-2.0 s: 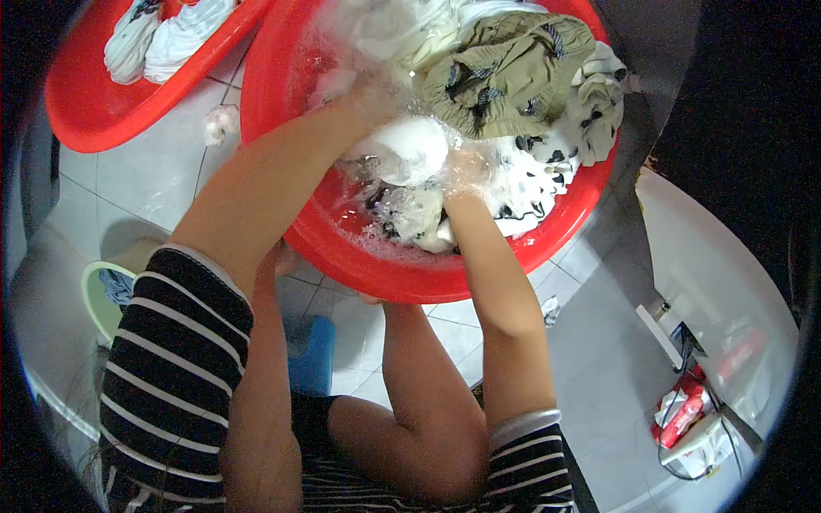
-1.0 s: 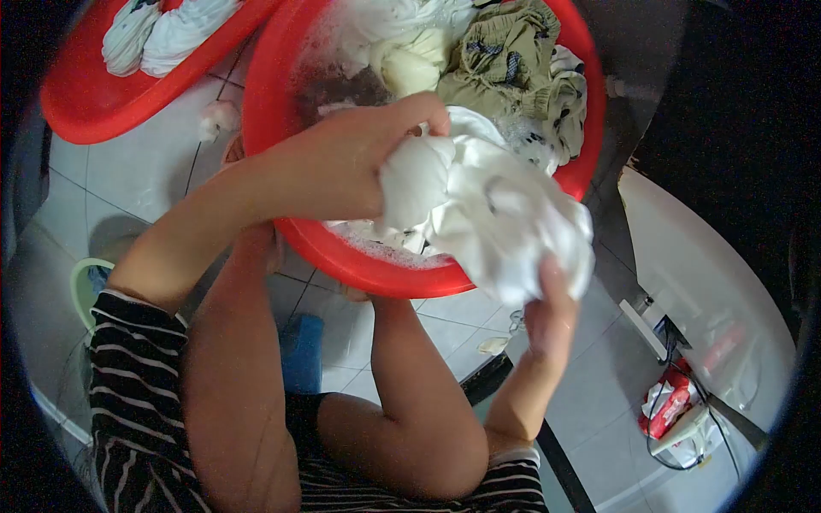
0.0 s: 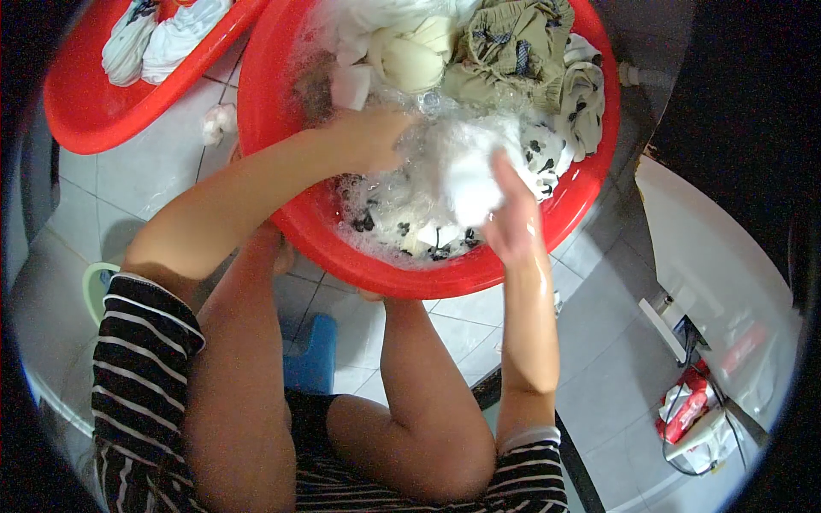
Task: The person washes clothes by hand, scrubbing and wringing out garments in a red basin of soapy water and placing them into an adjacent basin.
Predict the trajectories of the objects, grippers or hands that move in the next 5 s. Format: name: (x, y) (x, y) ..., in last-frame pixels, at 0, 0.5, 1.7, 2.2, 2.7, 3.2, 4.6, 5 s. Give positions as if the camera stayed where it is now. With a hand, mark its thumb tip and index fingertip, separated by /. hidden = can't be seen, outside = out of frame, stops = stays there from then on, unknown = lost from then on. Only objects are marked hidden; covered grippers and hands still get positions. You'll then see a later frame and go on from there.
white garment with small dark logo: (464, 167) (541, 242) (476, 184) (464, 158) (496, 189) (471, 171) (483, 182) (490, 180)
left hand: (400, 157)/(409, 120) (406, 190)/(427, 133) (384, 131)/(384, 89) (354, 122)/(355, 109) (438, 220)/(438, 209) (420, 129)/(413, 123) (412, 174)/(426, 151) (366, 178)/(396, 131)
right hand: (491, 158)/(467, 149) (624, 327)/(606, 281) (446, 196)/(424, 151) (431, 130)/(411, 120) (463, 156)/(441, 140) (447, 147)/(426, 130) (473, 154)/(428, 137) (458, 216)/(473, 190)

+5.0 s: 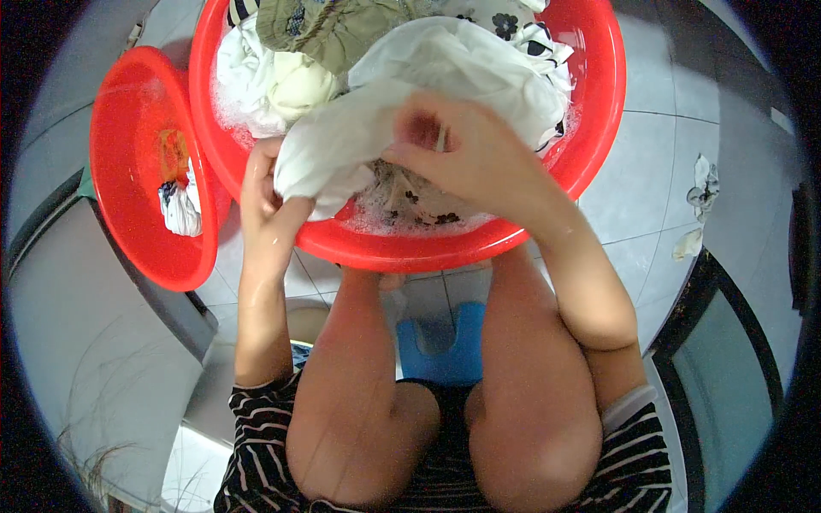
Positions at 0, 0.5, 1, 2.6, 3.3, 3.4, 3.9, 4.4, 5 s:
white garment with small dark logo: (410, 100) (433, 97) (414, 93) (401, 129) (393, 144) (396, 138) (403, 112) (383, 167) (402, 122)
left hand: (303, 196)/(296, 148) (368, 137)/(351, 96) (360, 120)/(362, 102) (423, 144)/(400, 111) (351, 158)/(343, 122) (380, 145)/(368, 109) (383, 121)/(374, 100) (340, 196)/(323, 151) (384, 123)/(367, 109)
right hand: (379, 167)/(395, 126) (401, 111)/(407, 71) (383, 117)/(397, 100) (393, 97)/(371, 103) (413, 156)/(417, 95) (412, 142)/(415, 86) (421, 108)/(424, 83) (459, 160)/(457, 140) (420, 121)/(426, 103)

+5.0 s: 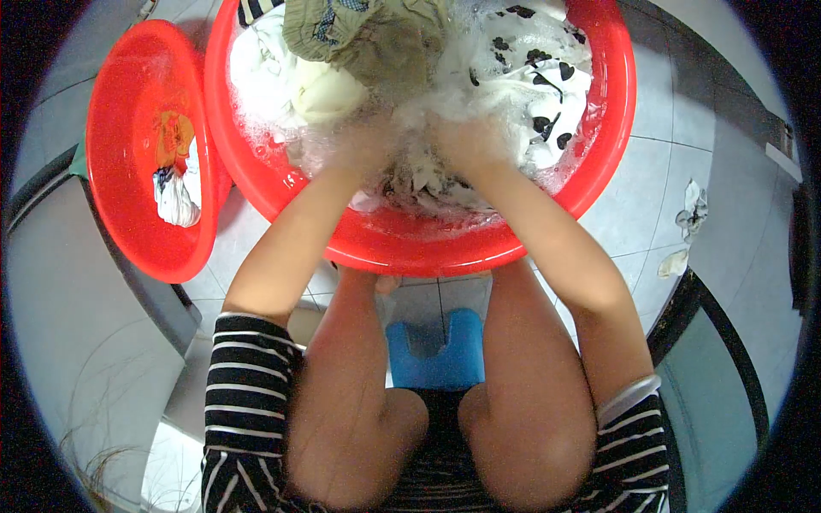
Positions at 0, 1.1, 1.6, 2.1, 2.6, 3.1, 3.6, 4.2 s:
white garment with small dark logo: (417, 128) (378, 207) (375, 206) (397, 213) (417, 212) (333, 187) (181, 188) (183, 188)
left hand: (398, 127)/(381, 111) (236, 145)/(309, 100) (333, 262)/(343, 203) (368, 158)/(410, 157) (353, 162)/(374, 173) (186, 215)/(201, 203) (127, 270)/(122, 252) (174, 211)/(172, 180)
right hand: (437, 129)/(443, 112) (446, 230)/(401, 184) (423, 136)/(397, 130) (434, 228)/(430, 207) (442, 198)/(435, 177) (254, 203)/(242, 160) (128, 216)/(136, 196) (281, 112)/(297, 86)

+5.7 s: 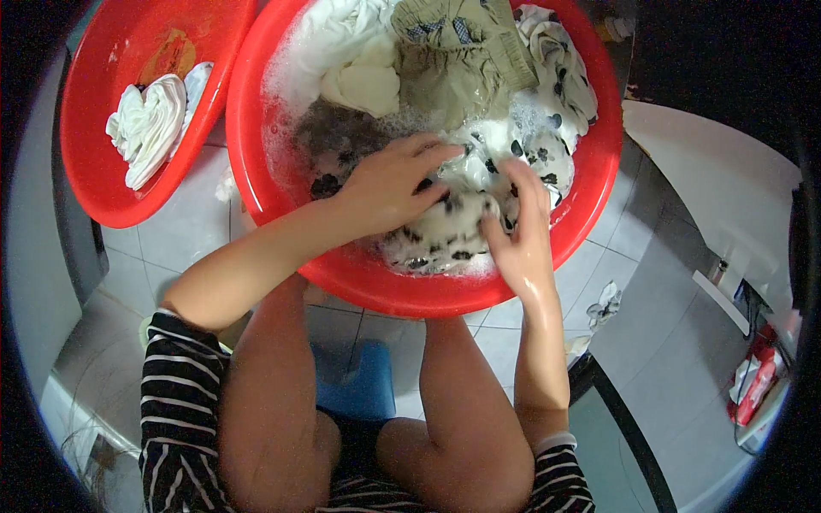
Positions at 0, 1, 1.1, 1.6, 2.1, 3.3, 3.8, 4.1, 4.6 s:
white garment with black hearts: (481, 173) (444, 169) (431, 173) (450, 170) (477, 181) (532, 221) (455, 188) (444, 177) (495, 191)
left hand: (422, 194)/(448, 154) (408, 190)/(417, 156) (406, 172)/(412, 151) (440, 174)/(439, 158) (455, 178)/(443, 151) (425, 214)/(451, 160) (427, 219)/(446, 175) (421, 174)/(420, 146) (503, 234)/(510, 198)
right hand: (487, 216)/(505, 167) (444, 190)/(459, 154) (435, 185)/(450, 151) (465, 145)/(442, 136) (502, 184)/(494, 187) (570, 331)/(559, 254) (450, 216)/(477, 167) (455, 176)/(458, 153) (490, 156)/(469, 144)

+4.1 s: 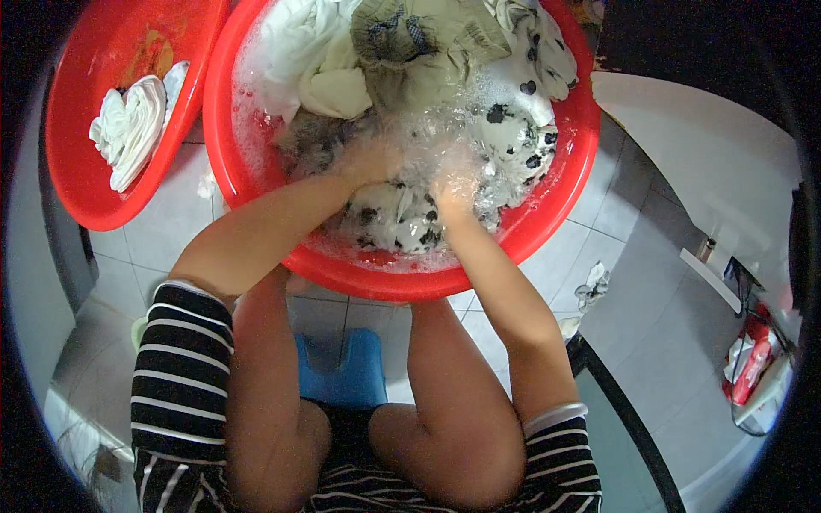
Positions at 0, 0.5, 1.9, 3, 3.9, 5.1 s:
white garment with black hearts: (421, 160) (469, 171) (444, 164) (447, 179) (425, 168) (427, 169)
left hand: (397, 158)/(395, 131) (475, 211)/(481, 175) (450, 180)/(458, 156) (402, 150)/(403, 128) (406, 147)/(417, 108) (410, 154)/(417, 137)
right hand: (431, 159)/(433, 135) (461, 134)/(441, 124) (461, 130)/(448, 128) (512, 179)/(507, 163) (434, 157)/(436, 139) (448, 127)/(445, 124)

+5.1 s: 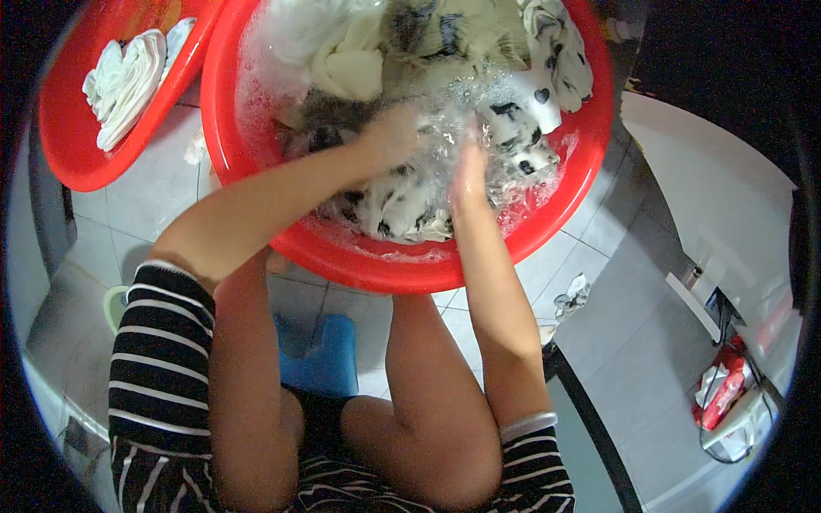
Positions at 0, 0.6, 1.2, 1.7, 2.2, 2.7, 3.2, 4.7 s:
white garment with black hearts: (430, 160) (461, 168) (428, 166) (447, 156) (470, 181) (431, 174) (424, 170) (438, 151)
left hand: (415, 143)/(424, 126) (492, 243)/(495, 218) (420, 163)/(424, 116) (454, 166)/(462, 136) (470, 251)/(480, 216) (407, 170)/(435, 135) (418, 115)/(403, 87) (422, 173)/(419, 140)
right hand: (459, 120)/(454, 117) (490, 165)/(466, 155) (439, 162)/(458, 132) (487, 118)/(457, 108) (485, 141)/(457, 139) (447, 171)/(465, 144) (438, 150)/(446, 124) (439, 185)/(457, 152)

